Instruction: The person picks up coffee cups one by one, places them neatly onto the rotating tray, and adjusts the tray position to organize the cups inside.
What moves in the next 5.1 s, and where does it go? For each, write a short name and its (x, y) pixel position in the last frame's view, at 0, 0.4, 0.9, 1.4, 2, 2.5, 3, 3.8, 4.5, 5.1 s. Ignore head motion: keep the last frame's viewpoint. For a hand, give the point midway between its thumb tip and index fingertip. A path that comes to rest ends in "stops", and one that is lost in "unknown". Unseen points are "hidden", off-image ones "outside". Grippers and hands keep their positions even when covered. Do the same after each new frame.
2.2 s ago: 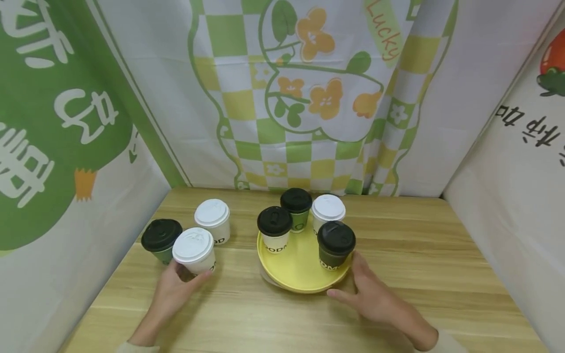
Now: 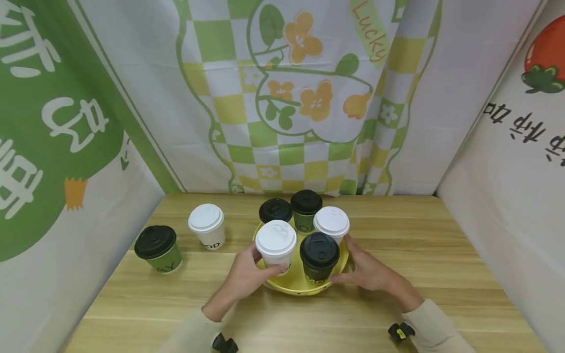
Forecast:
white cup with white lid: (276, 247) (280, 245) (284, 244) (291, 240) (296, 236) (299, 233) stops
left hand: (273, 251) (276, 250) (278, 249) (285, 246) (290, 238) (292, 236) (292, 239) (249, 247) (197, 243) (204, 230)

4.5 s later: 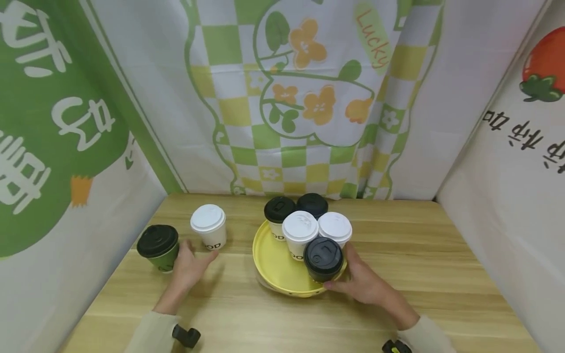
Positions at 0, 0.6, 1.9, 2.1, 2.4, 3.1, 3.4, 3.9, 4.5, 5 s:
white cup with white lid: (209, 227) (209, 226) (247, 218) (255, 222) (263, 227) (265, 229) (265, 229) (266, 230) (269, 224) (269, 224)
left hand: (199, 243) (206, 230) (246, 221) (254, 225) (261, 228) (262, 231) (263, 232) (262, 232) (238, 239) (181, 229)

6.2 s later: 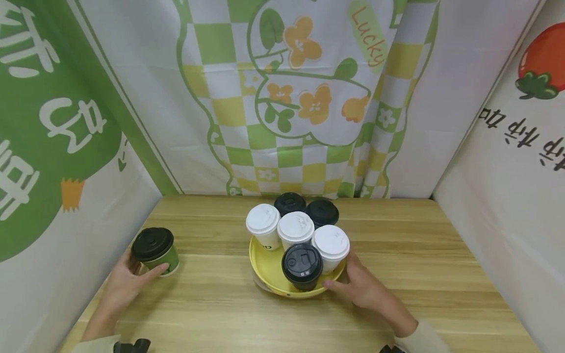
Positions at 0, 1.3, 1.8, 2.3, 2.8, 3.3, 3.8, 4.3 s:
green cup with black lid: (156, 251) (164, 247) (194, 244) (234, 241) (255, 239) (261, 245) stops
left hand: (150, 247) (165, 241) (194, 240) (232, 239) (253, 237) (258, 241) stops

